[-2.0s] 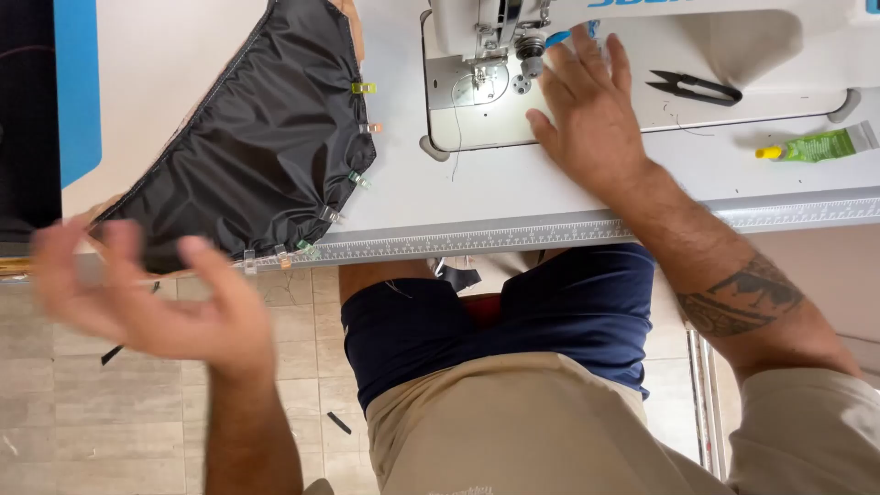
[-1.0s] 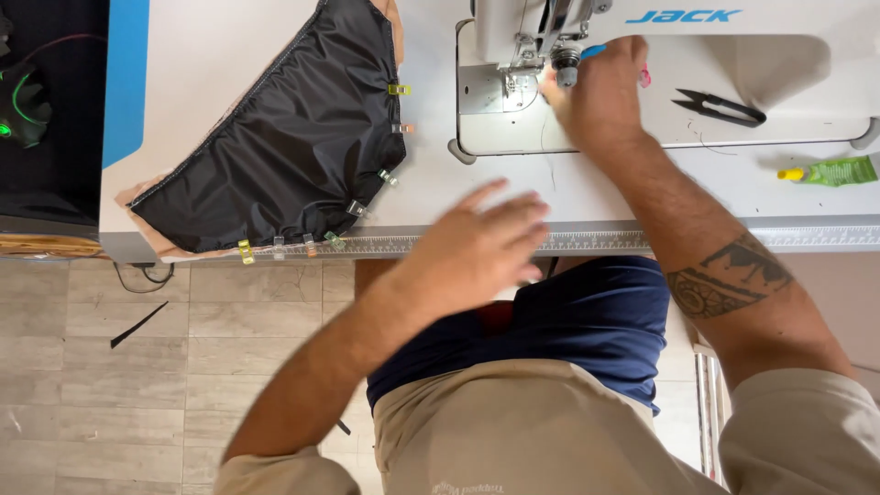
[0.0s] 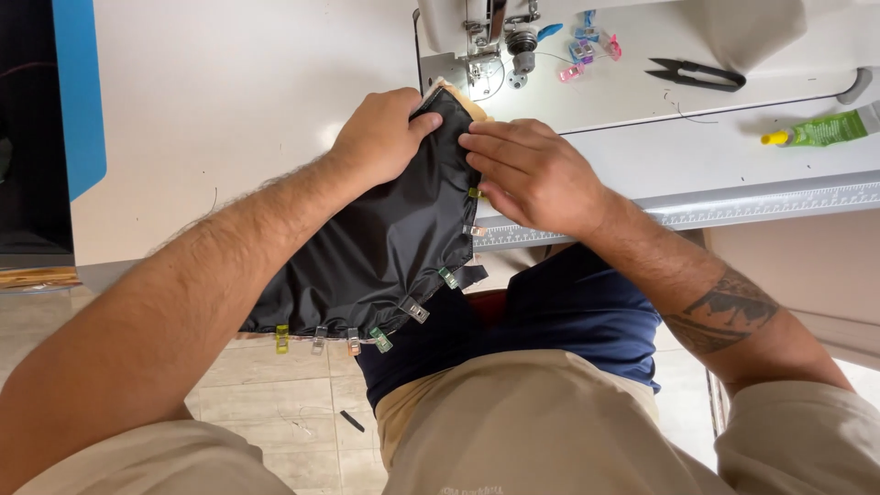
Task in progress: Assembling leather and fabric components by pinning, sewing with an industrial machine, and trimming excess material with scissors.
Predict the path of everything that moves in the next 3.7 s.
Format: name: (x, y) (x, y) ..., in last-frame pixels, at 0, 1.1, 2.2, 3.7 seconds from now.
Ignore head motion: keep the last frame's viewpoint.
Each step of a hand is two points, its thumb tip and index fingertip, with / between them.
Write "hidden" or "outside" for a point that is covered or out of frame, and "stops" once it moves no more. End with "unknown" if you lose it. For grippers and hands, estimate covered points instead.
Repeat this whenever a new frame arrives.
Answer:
black fabric and tan leather panel: (378, 241) (455, 286) (423, 271) (386, 256)
yellow sewing clip: (474, 193) hidden (505, 180) (501, 153)
orange sewing clip: (474, 231) hidden (514, 215) (505, 190)
green sewing clip: (448, 278) (521, 278) (511, 269) (495, 245)
clear sewing clip: (415, 311) (502, 317) (497, 311) (476, 285)
green sewing clip: (380, 340) (494, 351) (488, 351) (458, 324)
orange sewing clip: (353, 342) (479, 368) (470, 364) (435, 333)
clear sewing clip: (319, 340) (463, 387) (446, 374) (403, 342)
left hand: (436, 114)/(408, 133) (440, 209)/(462, 197) (453, 130)/(448, 79) (460, 209)/(469, 111)
right hand: (479, 182)/(466, 157) (489, 183)/(505, 167) (498, 153)/(483, 148) (512, 130)/(489, 110)

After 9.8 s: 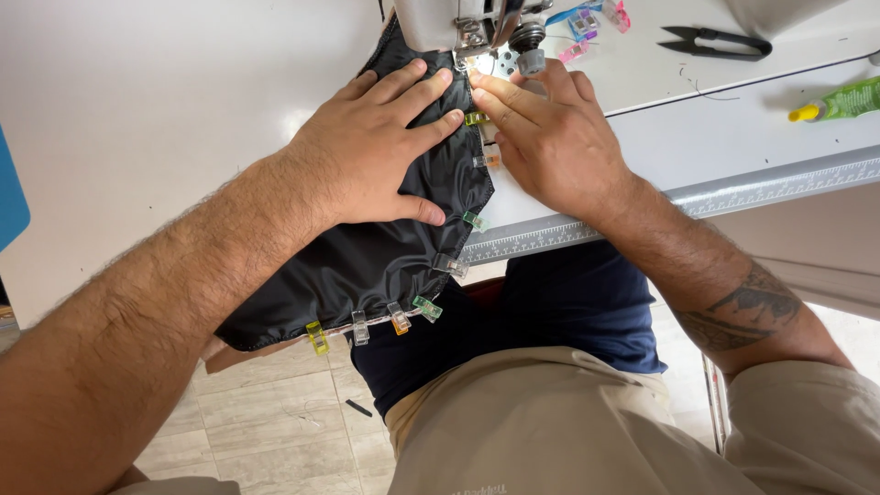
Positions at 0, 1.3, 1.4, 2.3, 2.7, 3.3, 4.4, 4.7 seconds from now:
black fabric and tan leather panel: (371, 245) (380, 239) (379, 235) (385, 218) (385, 216) (377, 198) (376, 176) (377, 180)
yellow sewing clip: (476, 120) (519, 63) stops
orange sewing clip: (488, 162) (487, 153) (488, 149) (487, 119) (555, 55) stops
green sewing clip: (474, 220) (479, 212) (480, 209) (472, 179) (469, 181) (473, 155) (472, 135) (469, 135)
clear sewing clip: (451, 265) (455, 257) (454, 253) (448, 225) (443, 223) (446, 198) (449, 180) (449, 180)
green sewing clip: (426, 308) (433, 300) (434, 296) (428, 267) (425, 265) (429, 240) (430, 223) (429, 224)
orange sewing clip: (399, 319) (405, 311) (406, 308) (401, 279) (398, 276) (403, 250) (405, 238) (405, 238)
clear sewing clip: (360, 327) (367, 320) (368, 317) (365, 287) (361, 285) (366, 258) (370, 248) (370, 249)
left hand: (444, 221)/(458, 110) (448, 214)/(454, 106) (447, 210)/(454, 103) (432, 192)/(450, 114) (430, 189)/(448, 116) (429, 165)/(443, 91) (421, 151)/(446, 109) (421, 153)/(446, 112)
right hand: (506, 114)/(477, 93) (525, 139)/(484, 124) (528, 135)/(485, 121) (517, 136)/(498, 130) (512, 147)/(489, 134) (513, 135)/(482, 116) (522, 137)/(497, 120) (514, 146)/(490, 121)

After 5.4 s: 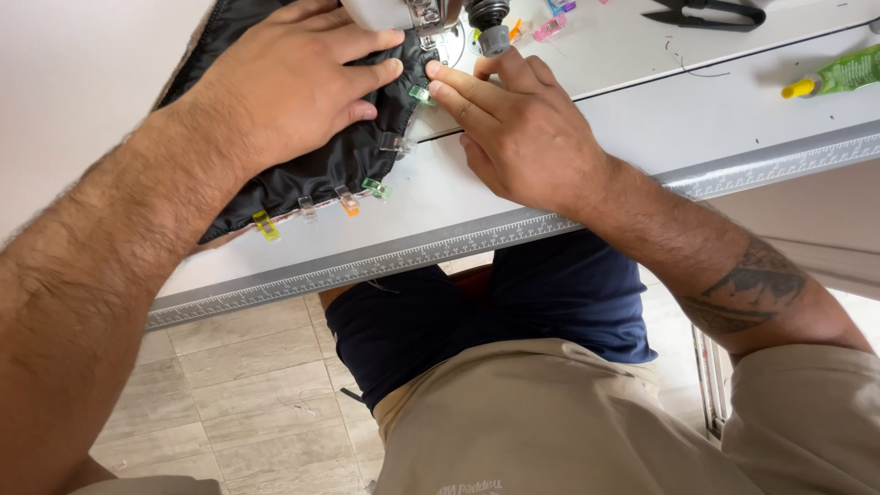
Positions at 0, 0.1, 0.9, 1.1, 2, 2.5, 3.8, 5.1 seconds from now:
black fabric and tan leather panel: (316, 151) (315, 151) (313, 146) (314, 146) (305, 149) (322, 139) (322, 117) (322, 114)
green sewing clip: (421, 95) (420, 89) (472, 52) (470, 41) stops
clear sewing clip: (396, 143) (395, 137) (392, 132) (390, 133) (434, 135) (448, 124) (438, 96) hidden
green sewing clip: (374, 187) (373, 181) (370, 178) (371, 177) (438, 183) (452, 174) (456, 145) (449, 142)
orange sewing clip: (348, 203) (345, 196) (343, 193) (343, 192) (426, 207) (444, 201) (450, 171) (445, 171)
clear sewing clip: (308, 209) (303, 202) (302, 198) (303, 197) (402, 230) (423, 227) (432, 197) (426, 200)
left hand: (370, 113)/(396, 71) (364, 110)/(391, 65) (365, 104)/(398, 67) (367, 105)/(408, 62) (409, 128)/(407, 63) (408, 150)/(420, 102) (402, 116)/(416, 79) (398, 123)/(428, 107)
right hand: (472, 124)/(435, 86) (476, 123)/(436, 83) (473, 123)/(464, 88) (454, 134)/(421, 87) (467, 121)/(426, 81) (479, 108)/(459, 97) (488, 101)/(453, 99) (479, 120)/(446, 116)

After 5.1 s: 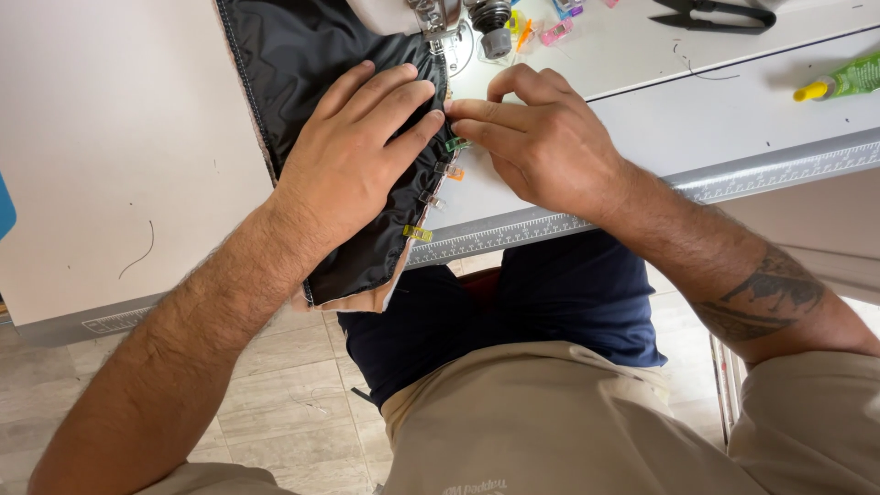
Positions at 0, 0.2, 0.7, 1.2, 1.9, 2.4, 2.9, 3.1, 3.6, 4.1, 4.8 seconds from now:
black fabric and tan leather panel: (337, 117) (337, 118) (338, 121) (338, 106) (315, 49) (312, 47) (310, 41) (306, 38) (308, 40) (309, 49) (302, 45)
green sewing clip: (458, 144) (461, 146) (453, 148) (444, 150) (431, 117) (420, 90) (474, 48) stops
orange sewing clip: (454, 173) (458, 174) (459, 171) (466, 169) (450, 116) stops
clear sewing clip: (435, 201) (439, 203) (439, 197) (445, 195) (429, 142) (430, 152) (425, 150) (422, 150) (425, 155) stops
left hand: (409, 126)/(438, 111) (419, 137)/(441, 122) (408, 151)/(442, 124) (410, 174)/(440, 139) (396, 122)/(417, 90) (427, 174)/(419, 97) (423, 169)/(418, 98) (422, 170)/(417, 100) (423, 175)/(423, 103) stops
right hand: (488, 123)/(455, 120) (495, 111)/(471, 122) (495, 131)/(462, 129) (490, 138)/(452, 129) (486, 127)/(439, 74) (481, 127)/(455, 105) (483, 117)/(480, 86) (475, 121)/(450, 109) (476, 116)/(456, 113) (483, 132)/(462, 107) (482, 144)/(454, 111)

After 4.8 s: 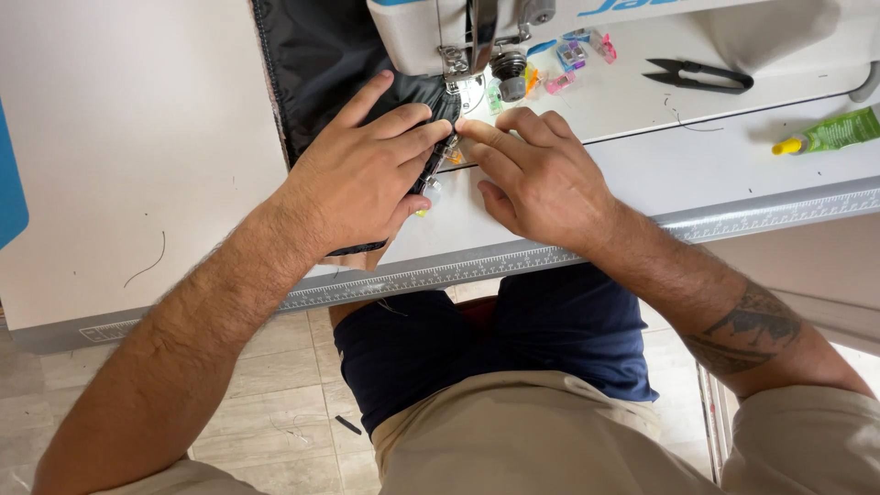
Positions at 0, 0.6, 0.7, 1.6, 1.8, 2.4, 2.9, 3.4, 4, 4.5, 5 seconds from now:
black fabric and tan leather panel: (330, 80) (328, 77) (327, 76) (324, 75) (321, 73) (338, 92) (338, 98) (349, 100) (345, 96) (342, 96) (342, 87)
orange sewing clip: (455, 154) (454, 148) (453, 142) (452, 122) (486, 95) stops
clear sewing clip: (433, 187) (435, 180) (435, 175) hidden hidden hidden hidden (454, 130) (488, 108) hidden hidden
left hand: (429, 208)/(433, 141) (435, 199)/(432, 137) (433, 193)/(433, 127) (426, 191)/(431, 125) (430, 190)/(432, 126) (453, 213)/(432, 140) (507, 228)/(442, 134) (485, 263)/(443, 167) (468, 252)/(449, 199) (508, 281)/(456, 187) (521, 265)/(461, 162)
right hand: (489, 178)/(465, 146) (481, 177)/(467, 140) (480, 179)/(472, 142) (477, 167)/(465, 139) (479, 158)/(493, 112) (464, 176)/(452, 130) (472, 154)/(454, 120) (478, 158)/(465, 145) (487, 155)/(485, 126) (508, 158)/(457, 142) (520, 143)/(491, 107)

